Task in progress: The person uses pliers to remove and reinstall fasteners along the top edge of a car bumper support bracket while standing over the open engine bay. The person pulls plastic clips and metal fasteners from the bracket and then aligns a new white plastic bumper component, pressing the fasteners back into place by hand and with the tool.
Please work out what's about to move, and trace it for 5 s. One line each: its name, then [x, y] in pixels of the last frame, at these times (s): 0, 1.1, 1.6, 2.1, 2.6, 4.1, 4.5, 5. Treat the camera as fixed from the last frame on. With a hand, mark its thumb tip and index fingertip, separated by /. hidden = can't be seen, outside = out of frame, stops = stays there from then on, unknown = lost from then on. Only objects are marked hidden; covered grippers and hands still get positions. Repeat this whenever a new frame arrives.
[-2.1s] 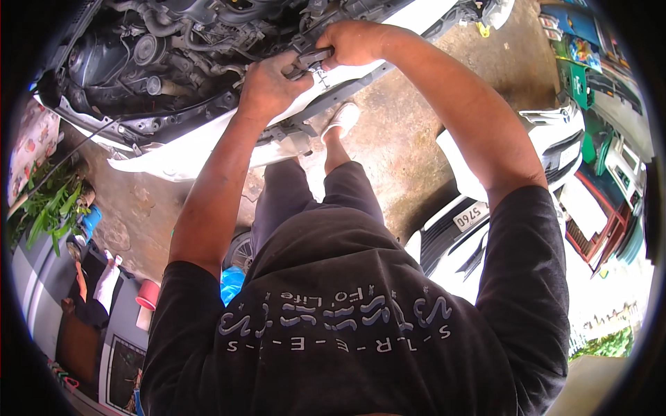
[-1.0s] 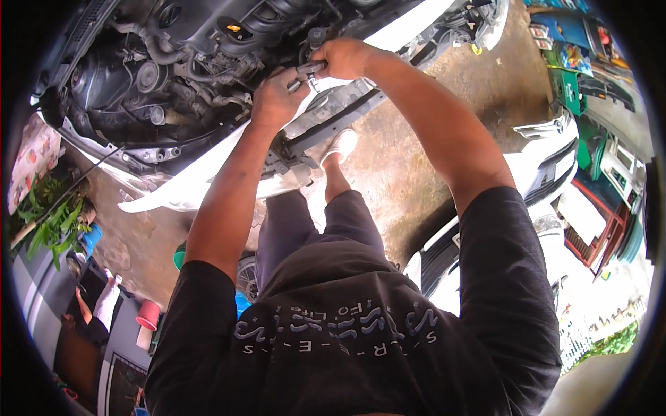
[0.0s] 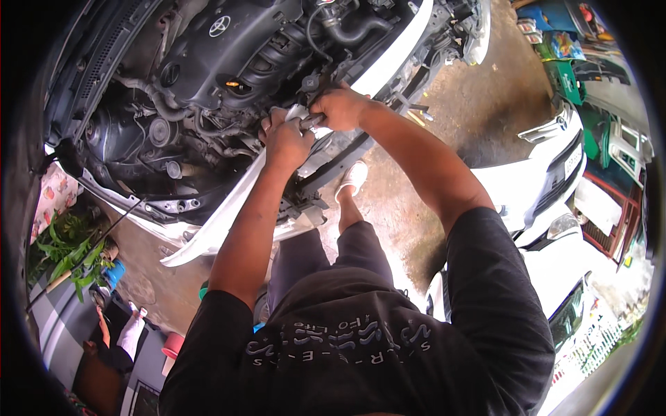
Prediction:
red-handled pliers: [313, 121] [322, 131] [319, 114] [382, 68] [350, 201] [348, 238] [366, 306] [412, 258]
long white trim piece with wide end: [225, 215] [207, 240] [255, 195] stops
narrow curved white trim piece: [395, 57] [399, 56] [405, 48] [411, 71] stops
thin metal wire: hidden hidden hidden hidden hidden [294, 209] [336, 241] [390, 282]
left hand: [307, 136]/[300, 125] [314, 146]/[305, 142] [252, 155]/[250, 154] [260, 155]/[258, 157] [294, 163]/[289, 161] [305, 219]/[300, 207] [338, 338]/[348, 302] [384, 302]/[389, 267]
right hand: [319, 128]/[319, 121] [326, 142]/[320, 131] [318, 124]/[313, 114] [364, 73]/[366, 63] [362, 237]/[345, 217] [350, 272]/[344, 254] [375, 336]/[354, 324] [411, 283]/[397, 241]

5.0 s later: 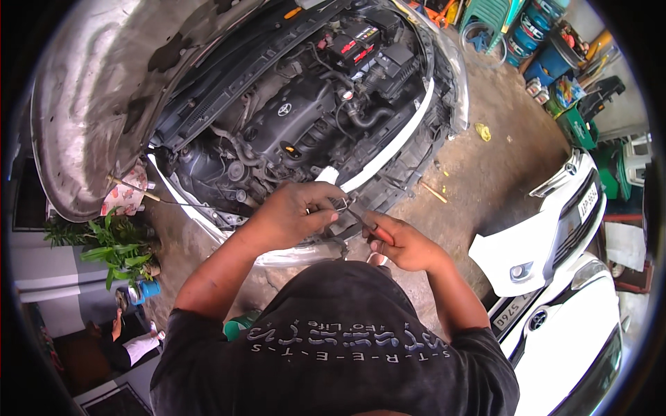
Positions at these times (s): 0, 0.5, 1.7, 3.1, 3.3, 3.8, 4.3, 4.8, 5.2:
red-handled pliers: [370, 227] [374, 219] [376, 231] [367, 234] [359, 232] [381, 235] [376, 217] [366, 242] [361, 239]
thin metal wire: [339, 208] [338, 202] [351, 206] [348, 220] [333, 208] [306, 186] [283, 157] [260, 128] [260, 134]
left hand: [335, 217]/[340, 202] [343, 214]/[338, 209] [349, 221]/[352, 200] [346, 223]/[349, 216] [339, 208]/[338, 216] [288, 181]/[287, 192] [238, 123]/[244, 127] [219, 146]/[223, 145] [222, 150]/[224, 145]
right hand: [372, 247]/[360, 213] [380, 239]/[371, 203] [379, 253]/[373, 212] [367, 238]/[371, 227] [357, 236]/[361, 226] [373, 243]/[380, 239] [364, 227]/[371, 231] [356, 252]/[359, 254] [353, 251]/[356, 253]

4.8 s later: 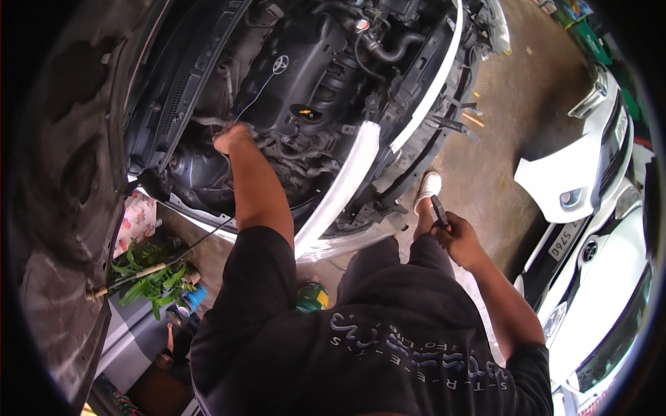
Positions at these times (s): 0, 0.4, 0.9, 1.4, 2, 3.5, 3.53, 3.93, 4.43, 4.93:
red-handled pliers: [441, 215] [435, 213] [432, 213] [436, 203] [423, 210] [418, 167] [417, 166] [409, 163] [407, 161] [403, 161]
long white trim piece with wide end: [331, 205] [331, 205] [331, 205] [331, 205] [349, 165] [303, 216] [304, 216] [307, 208] [305, 208] [295, 224]
narrow curved white trim piece: [438, 81] [438, 81] [438, 81] [438, 81] [438, 81] [438, 81] [438, 81] [430, 97] stops
thin metal wire: [255, 98] [257, 104] [257, 107] [285, 107] [269, 121] stops
left hand: [213, 137]/[216, 135] [218, 141]/[219, 133] [223, 137]/[226, 132] [220, 150]/[218, 148] [358, 170]/[359, 165] [362, 179]/[367, 149] [362, 179]/[368, 149] [364, 175]/[372, 145] [366, 175]/[374, 145] [356, 184]/[364, 154]
right hand: [433, 231]/[436, 231] [429, 232]/[431, 231] [428, 231]/[430, 229] [419, 217]/[417, 205] [410, 208]/[409, 212] [407, 158]/[405, 163] [405, 156]/[403, 160] [396, 151]/[394, 156] [395, 147]/[393, 152] [392, 145]/[390, 149]

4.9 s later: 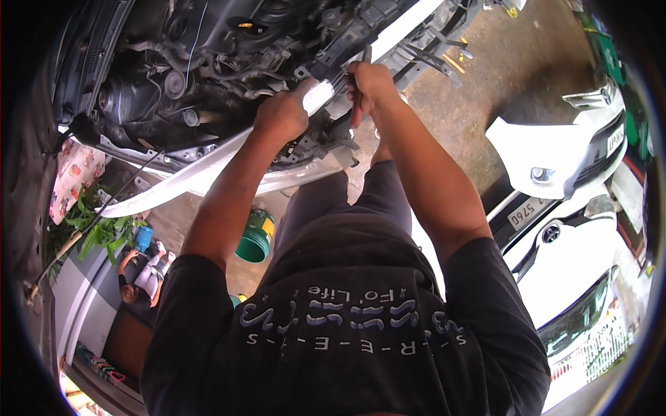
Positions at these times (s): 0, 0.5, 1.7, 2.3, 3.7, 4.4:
long white trim piece with wide end: [211, 166] [211, 186] [227, 166] [224, 154] [220, 157] [216, 149]
left hand: [297, 112]/[312, 76] [324, 107]/[339, 65] [315, 109]/[336, 66] [311, 103]/[336, 65] [307, 102]/[333, 64] [306, 99]/[336, 65]

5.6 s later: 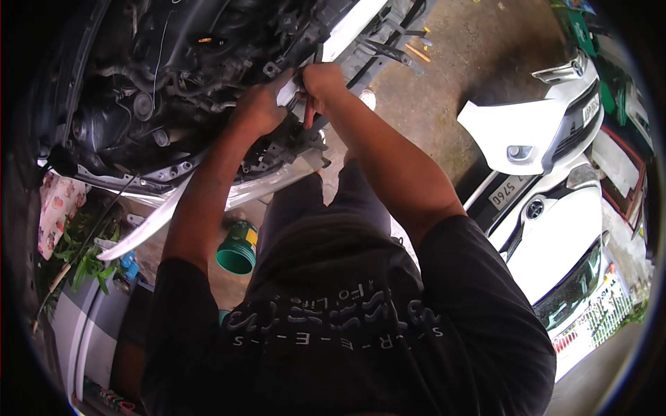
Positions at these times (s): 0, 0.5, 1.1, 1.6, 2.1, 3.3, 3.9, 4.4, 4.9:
red-handled pliers: [313, 92] [322, 83] [363, 121] [384, 162] [392, 167] [356, 226] [324, 234] [381, 217] [361, 231]
long white trim piece with wide end: [173, 202] [176, 211] [196, 253] [162, 331] [159, 345] [184, 345] [310, 255] [325, 265] [338, 264]
narrow curved white trim piece: [355, 19] outside stops
left hand: [278, 109]/[290, 70] [274, 131]/[277, 88] [294, 209]/[286, 140] [309, 265]/[309, 174] [312, 278]/[315, 183] [324, 285]/[317, 210] [330, 286]/[299, 216] [339, 292]/[302, 226] [344, 287]/[320, 235]
right hand: [303, 73]/[297, 77] [312, 86]/[313, 92] [334, 146]/[338, 138] [348, 178]/[356, 171] [349, 186]/[357, 183] [370, 217]/[341, 202] [346, 227]/[315, 220] [355, 264]/[346, 250] [364, 272]/[369, 266]

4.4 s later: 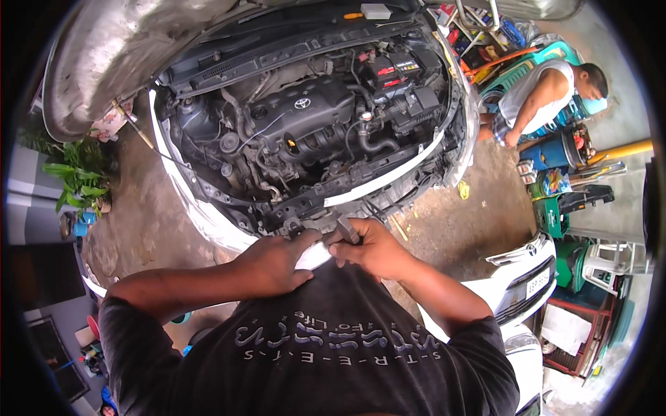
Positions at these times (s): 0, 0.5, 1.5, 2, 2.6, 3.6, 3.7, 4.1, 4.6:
red-handled pliers: [349, 233] [341, 234] [338, 229] [342, 228] [372, 233] [327, 221] [329, 221] [329, 220] [345, 215]
long white trim piece with wide end: [310, 258] [314, 264] [320, 264] [316, 255] [222, 311] [218, 313] [219, 313] [221, 312] [229, 300]
left hand: [308, 277]/[313, 235] [308, 282]/[316, 244] [313, 284]/[318, 241] [311, 277]/[308, 237] [307, 242]/[297, 213] [306, 238]/[298, 196] [306, 240]/[300, 194] [306, 238]/[301, 198] [306, 236]/[309, 206]
right hand: [330, 250]/[329, 245] [332, 254]/[335, 254] [334, 251]/[333, 249] [330, 250]/[335, 245] [369, 261]/[361, 225] [349, 247]/[343, 204] [349, 246]/[342, 203] [347, 239]/[342, 207] [349, 235]/[347, 208]

